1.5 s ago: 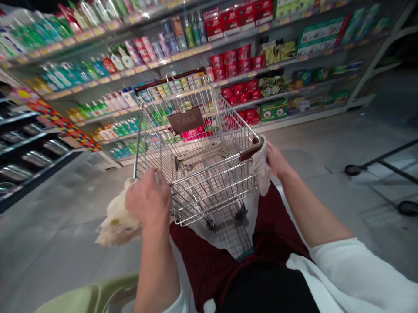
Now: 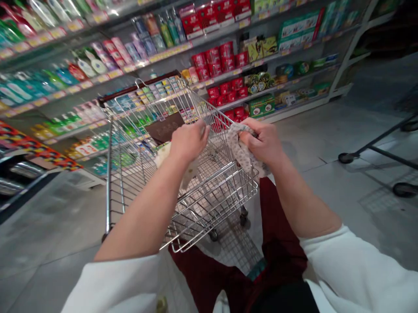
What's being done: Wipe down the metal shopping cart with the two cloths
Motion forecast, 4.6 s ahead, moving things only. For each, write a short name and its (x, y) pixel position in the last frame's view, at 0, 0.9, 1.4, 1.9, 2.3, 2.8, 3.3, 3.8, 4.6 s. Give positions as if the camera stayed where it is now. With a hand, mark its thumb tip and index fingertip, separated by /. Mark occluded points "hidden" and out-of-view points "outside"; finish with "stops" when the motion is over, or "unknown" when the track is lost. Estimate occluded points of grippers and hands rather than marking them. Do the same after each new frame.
metal shopping cart: (178, 170) (181, 167) (185, 161) stops
cream polka-dot cloth: (175, 167) (218, 182) (219, 181) (220, 180) (218, 180) (219, 178) (223, 177) stops
grey textured cloth: (239, 146) (253, 151) (272, 179) (261, 169) (263, 168) (255, 167) (255, 166) (253, 170) (236, 183)
left hand: (210, 128)/(205, 134) (249, 164)/(245, 163) (253, 161)/(241, 162) (253, 161)/(243, 161) (253, 161)/(243, 161) (253, 161)/(241, 162) (254, 160)/(242, 162) stops
right hand: (240, 132)/(236, 135) (255, 149)/(255, 136) (267, 162)/(265, 165) (256, 174)/(256, 177) (254, 162)/(253, 160) (254, 174)/(248, 174) (251, 176)/(244, 171) (248, 180)/(240, 176) (237, 190)/(236, 195)

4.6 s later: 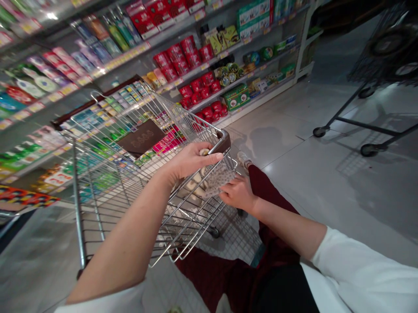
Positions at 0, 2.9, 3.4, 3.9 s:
metal shopping cart: (155, 172) (161, 174) (156, 172) (167, 165)
cream polka-dot cloth: (198, 180) (202, 166) (201, 151) (216, 141)
grey textured cloth: (219, 181) (237, 150) (238, 144) (256, 135)
right hand: (221, 188)/(221, 193) (198, 150)/(197, 145) (208, 142)/(204, 138) (220, 137)/(222, 133)

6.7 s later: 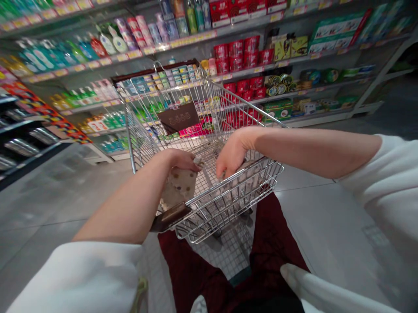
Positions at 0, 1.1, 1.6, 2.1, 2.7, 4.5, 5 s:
metal shopping cart: (196, 156) (197, 155) (200, 156) (198, 158) (196, 152) (186, 157) (185, 158)
cream polka-dot cloth: hidden (179, 184) hidden hidden (178, 189) (209, 181) (215, 173)
grey textured cloth: (240, 178) (244, 158) (252, 153) (241, 163) (241, 156) (222, 162) (245, 177)
right hand: (218, 185)/(219, 178) (238, 156)/(242, 156) (205, 188)/(217, 181) (251, 146)/(257, 155) (250, 144)/(256, 156) (238, 141)/(233, 150) unknown

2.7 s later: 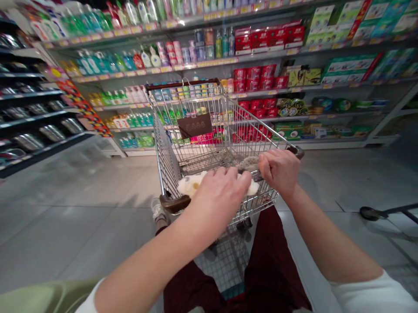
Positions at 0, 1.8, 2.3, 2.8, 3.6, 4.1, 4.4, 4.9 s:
metal shopping cart: (212, 156) (202, 160) (203, 160) (203, 162) stops
cream polka-dot cloth: (195, 184) (218, 184) (226, 177) (233, 178) (245, 181) (242, 182) (242, 178) (243, 177)
grey textured cloth: (250, 165) (234, 167) (252, 185) (265, 199) (280, 213) (248, 212) (246, 200) (240, 202)
left hand: (239, 189)/(243, 185) (240, 171)/(238, 171) (244, 181)/(245, 167) unknown
right hand: (260, 156)/(264, 168) (250, 151)/(245, 159) unknown

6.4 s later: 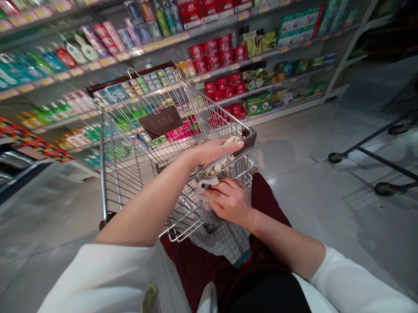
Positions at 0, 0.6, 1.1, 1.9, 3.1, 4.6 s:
cream polka-dot cloth: (223, 156) (223, 158) (222, 160) (163, 192) (190, 179) (189, 178)
grey textured cloth: (205, 193) (193, 199) (185, 206) (197, 214) (193, 208) (172, 228)
left hand: (244, 142)/(236, 150) (244, 143)/(236, 149) (244, 142)/(236, 150) (173, 192)/(170, 194) (201, 175)/(193, 182) (200, 175)/(192, 181)
right hand: (209, 197)/(203, 193) (198, 202)/(195, 203) (188, 210)/(190, 210) (199, 204)/(203, 209) (192, 210)/(195, 213) (179, 238)/(174, 235)

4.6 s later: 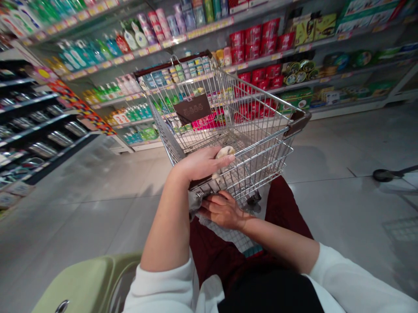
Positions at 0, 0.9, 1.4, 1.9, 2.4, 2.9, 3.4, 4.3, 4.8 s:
grey textured cloth: (197, 203) (203, 213) (206, 214) (210, 210) (210, 207) (215, 204) (224, 203) (234, 200) (236, 193)
right hand: (202, 213)/(198, 209) (209, 216)/(207, 215) (213, 214)/(210, 214) (218, 209)/(215, 210) (222, 204)/(218, 206) (227, 205)/(223, 206) (231, 200)/(228, 202) (240, 192)/(237, 196) (244, 188)/(240, 190)

